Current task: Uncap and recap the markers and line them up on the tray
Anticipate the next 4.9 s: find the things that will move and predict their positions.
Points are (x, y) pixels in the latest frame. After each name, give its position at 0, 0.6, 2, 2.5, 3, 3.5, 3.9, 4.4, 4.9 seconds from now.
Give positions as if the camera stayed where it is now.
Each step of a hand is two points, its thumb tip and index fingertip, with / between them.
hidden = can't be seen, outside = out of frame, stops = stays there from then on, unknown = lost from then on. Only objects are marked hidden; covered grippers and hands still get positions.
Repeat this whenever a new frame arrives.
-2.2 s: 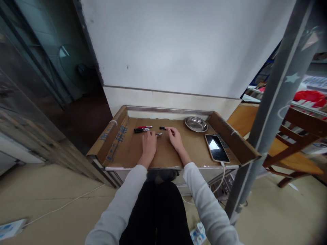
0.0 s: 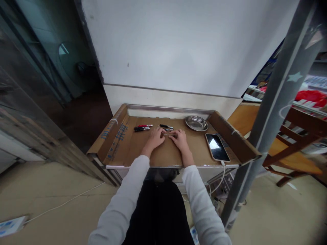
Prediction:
black marker: (167, 133) (166, 129) stops
black marker: (142, 130) (142, 130) (169, 133) (161, 131) (166, 132) (166, 131) stops
black marker: (142, 128) (142, 128) (142, 128) (142, 128) (142, 128) (142, 128) (141, 128) (144, 130) (168, 131)
left hand: (162, 136)/(165, 133) (161, 129)/(163, 128) (169, 129)/(169, 124) (158, 129)/(157, 127) (162, 134)/(164, 131) (162, 132)/(163, 129) (140, 133)/(139, 127) (145, 130)/(144, 129) (170, 129)/(169, 122)
right hand: (169, 136)/(169, 134) (173, 130)/(169, 129) (169, 130)/(167, 130) (173, 130)/(173, 127) (169, 136)/(169, 133) (172, 132)/(172, 131) (173, 131)/(172, 132) (173, 131)/(171, 131) (171, 128)/(169, 130)

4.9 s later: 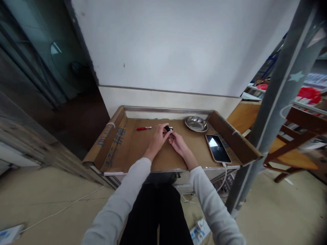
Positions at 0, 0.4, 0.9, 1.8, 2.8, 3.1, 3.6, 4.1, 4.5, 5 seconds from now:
red marker: (144, 129) (144, 129) (144, 129) (144, 129) (144, 129) (144, 129) (144, 129) (145, 128) (156, 134) (167, 133)
left hand: (170, 132)/(169, 124) (166, 130)/(167, 121) (162, 128)/(162, 123) (160, 136)/(162, 133) (168, 139)/(170, 138) (166, 138)/(167, 138) (161, 134)/(162, 133) (143, 131)/(144, 128) (154, 135)/(156, 132) (165, 129)/(164, 125)
right hand: (171, 131)/(169, 133) (172, 133)/(170, 132) (171, 133)/(169, 130) (178, 134)/(177, 132) (171, 140)/(171, 137) (173, 139)/(171, 139) (169, 136)/(166, 134) (165, 136)/(164, 135) (170, 132)/(167, 131) (170, 135)/(167, 135)

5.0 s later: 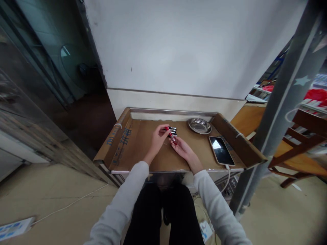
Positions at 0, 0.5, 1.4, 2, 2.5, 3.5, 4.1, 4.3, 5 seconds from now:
red marker: (171, 134) (164, 146) (171, 138) stops
left hand: (169, 131)/(168, 126) (161, 148)/(161, 146) (168, 142)/(168, 142) (148, 137)/(147, 133) (150, 136)/(150, 133) (168, 131)/(169, 130) stops
right hand: (174, 137)/(171, 136) (182, 139)/(180, 135) (175, 142)/(174, 141) (186, 141)/(185, 139) (185, 140)/(185, 139) (176, 135)/(174, 134) (175, 133)/(171, 131) stops

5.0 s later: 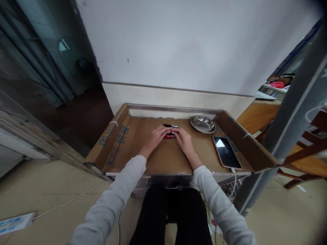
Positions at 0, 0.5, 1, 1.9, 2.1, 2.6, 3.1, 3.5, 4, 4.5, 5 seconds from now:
red marker: (170, 137) (172, 136) (171, 134) (146, 129) (151, 127) stops
black marker: (170, 134) (170, 134) (170, 134) (170, 134) (170, 134) (170, 135) (169, 136) (169, 137) (169, 134) (147, 132) (148, 129)
left hand: (169, 133)/(172, 129) (172, 136)/(174, 133) (170, 137)/(173, 132) (152, 128)/(153, 127) (162, 134)/(164, 132) (167, 137)/(167, 137) (168, 137)/(170, 135) (169, 139)/(172, 134) (168, 136)/(171, 133) (149, 133)/(149, 128) (153, 131)/(156, 128)
right hand: (174, 133)/(171, 131) (179, 132)/(176, 131) (178, 135)/(176, 134) (177, 138)/(174, 134) (176, 138)/(174, 136) (174, 137)/(172, 137) (171, 139)/(168, 137) (181, 135)/(179, 134) (174, 139)/(173, 129) (180, 137)/(177, 133) (179, 136)/(176, 133)

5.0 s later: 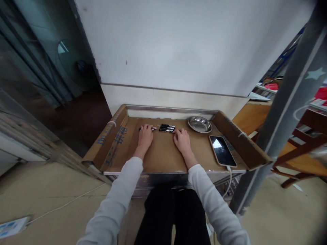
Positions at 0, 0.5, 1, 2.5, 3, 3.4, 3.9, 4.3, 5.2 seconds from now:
black marker: (166, 130) (167, 131) (168, 132) (151, 133) (145, 130) stops
left hand: (151, 131)/(154, 128) (163, 133)/(165, 131) (167, 134)/(169, 134) (157, 134)/(157, 133) (162, 133)/(164, 130) (165, 132)/(165, 130) (166, 132)/(166, 132) (166, 132)/(168, 130) (172, 134)/(172, 131)
right hand: (177, 135)/(174, 133) (174, 135)/(173, 133) (171, 134)/(169, 133) (171, 139)/(168, 129) (174, 133)/(173, 131) (172, 133)/(171, 132) (173, 133)/(171, 132) (170, 134)/(167, 131) (181, 131)/(179, 131)

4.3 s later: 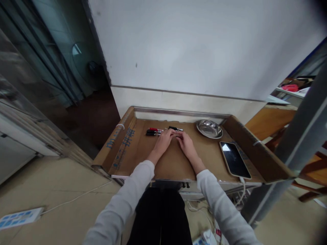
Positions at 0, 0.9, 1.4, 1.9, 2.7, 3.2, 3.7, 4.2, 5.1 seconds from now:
black marker: (176, 134) (179, 136) (176, 134) (173, 135) (153, 136) stops
left hand: (174, 136)/(176, 135) (180, 138)/(180, 136) (176, 137)/(177, 134) (173, 137)/(175, 134) (156, 138)/(156, 133) (168, 132)/(170, 128) (165, 133)/(167, 132) (170, 135)/(171, 134) (175, 134)/(180, 129)
right hand: (178, 138)/(175, 135) (190, 136)/(187, 136) (185, 136)/(182, 133) (179, 139)/(175, 131) (183, 137)/(181, 132) (180, 136)/(182, 134) (180, 136)/(181, 135) stops

